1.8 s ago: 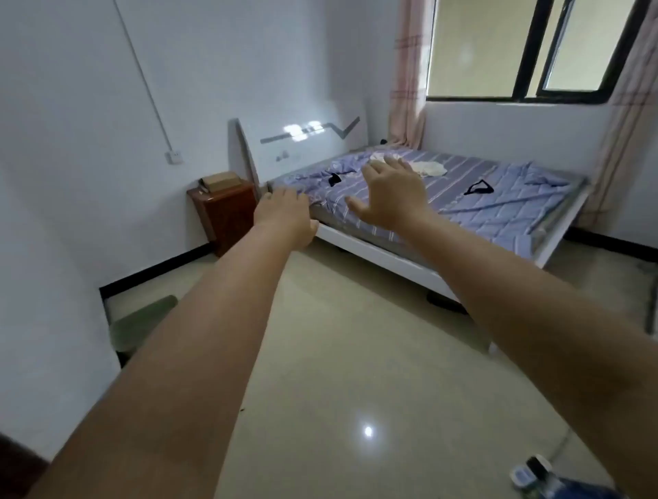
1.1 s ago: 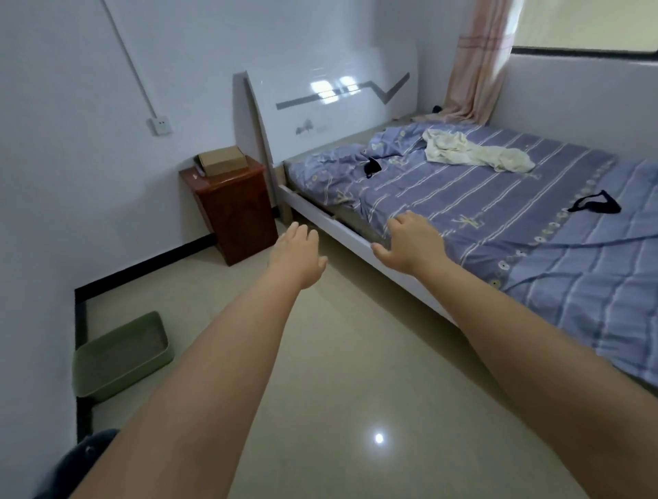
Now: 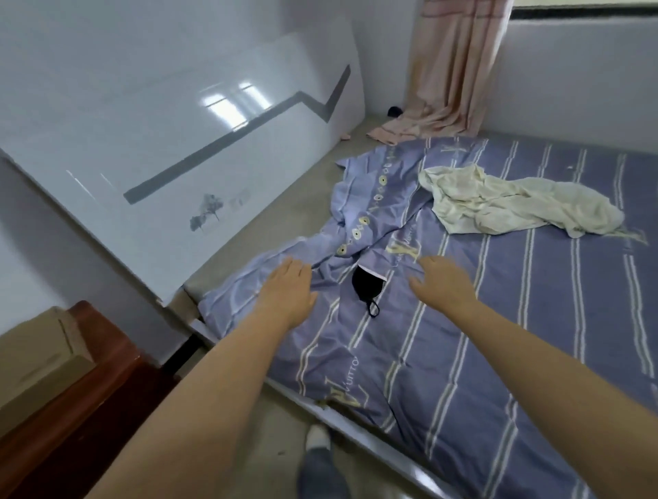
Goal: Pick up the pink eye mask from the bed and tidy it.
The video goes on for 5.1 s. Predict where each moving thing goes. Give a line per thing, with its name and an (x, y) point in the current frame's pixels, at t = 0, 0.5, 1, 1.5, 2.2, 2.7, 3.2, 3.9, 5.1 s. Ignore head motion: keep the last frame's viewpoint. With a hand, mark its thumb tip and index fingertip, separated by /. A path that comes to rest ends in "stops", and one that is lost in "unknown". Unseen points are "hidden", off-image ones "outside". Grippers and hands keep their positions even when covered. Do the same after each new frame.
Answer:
pink eye mask: (368, 283) (368, 283) (365, 285) (375, 283) (417, 127) (416, 40) (415, 80) (402, 108) (407, 55)
left hand: (314, 289)/(304, 267) (348, 257)/(341, 264) (362, 278)/(358, 269) (364, 275)/(366, 275) (399, 128)/(407, 118) (408, 56)/(408, 39) (412, 75)/(405, 60) (419, 90)/(417, 93) (401, 47)/(400, 59)
right hand: (411, 272)/(419, 264) (372, 276)/(386, 265) (359, 295)/(376, 289) (397, 323)/(390, 318) (428, 133)/(422, 146) (439, 92)/(433, 95) (432, 92)/(435, 99) (449, 101)/(447, 90) (456, 54)/(443, 65)

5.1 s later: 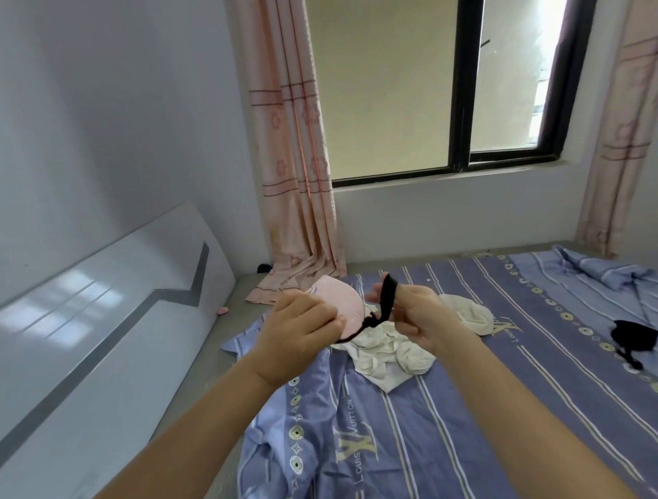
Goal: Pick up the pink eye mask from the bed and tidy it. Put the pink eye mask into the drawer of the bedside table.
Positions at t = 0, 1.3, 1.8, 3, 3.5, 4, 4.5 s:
pink eye mask: (338, 307) (350, 355) outside hidden hidden hidden hidden
left hand: (332, 303)/(337, 317) (335, 352)/(335, 329) outside unknown
right hand: (378, 281)/(374, 298) (364, 322)/(360, 326) (236, 474)/(227, 482) unknown

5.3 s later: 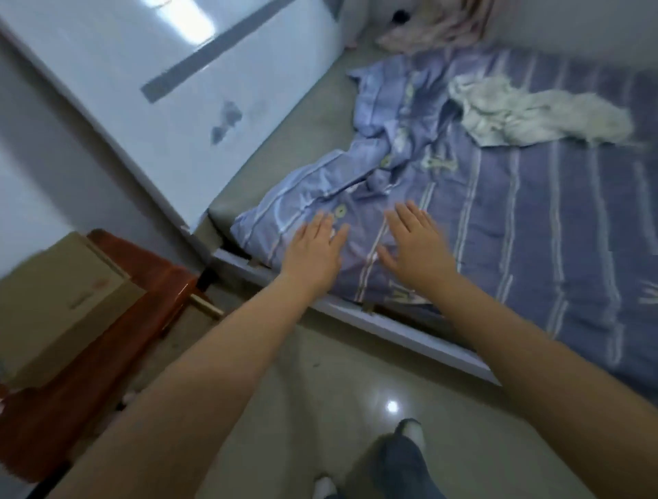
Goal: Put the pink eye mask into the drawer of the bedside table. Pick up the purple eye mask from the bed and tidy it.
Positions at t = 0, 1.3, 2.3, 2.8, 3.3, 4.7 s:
left hand: (340, 248)/(341, 215) outside outside outside outside outside
right hand: (378, 243)/(391, 204) outside outside outside outside outside

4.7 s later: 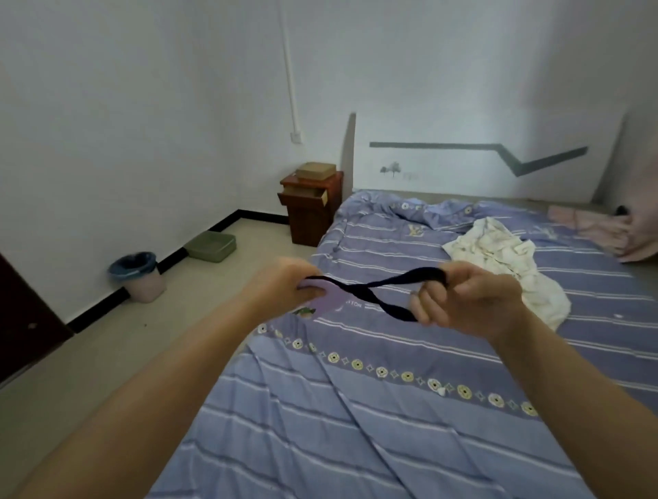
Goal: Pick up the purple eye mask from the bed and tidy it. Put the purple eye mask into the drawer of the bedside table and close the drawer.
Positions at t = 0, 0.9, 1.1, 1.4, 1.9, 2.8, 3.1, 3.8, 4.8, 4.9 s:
purple eye mask: (324, 296) (431, 254) (433, 240) (426, 259) (332, 332) (7, 299) (44, 233) (177, 165) (295, 184) (299, 190)
left hand: (322, 284)/(324, 282) (426, 253)/(434, 264) (356, 241)/(364, 197) (410, 264)/(408, 226) (312, 337)/(311, 302) outside (23, 226)/(29, 220) (169, 161)/(173, 159) (275, 181)/(278, 172) (279, 187)/(283, 178)
right hand: (438, 295)/(429, 298) (435, 234)/(429, 242) (458, 232)/(445, 235) (451, 244)/(448, 255) (348, 297)/(345, 310) (27, 291)/(31, 297) (57, 228)/(64, 233) (183, 164)/(188, 169) (298, 183)/(298, 186) (302, 188)/(303, 191)

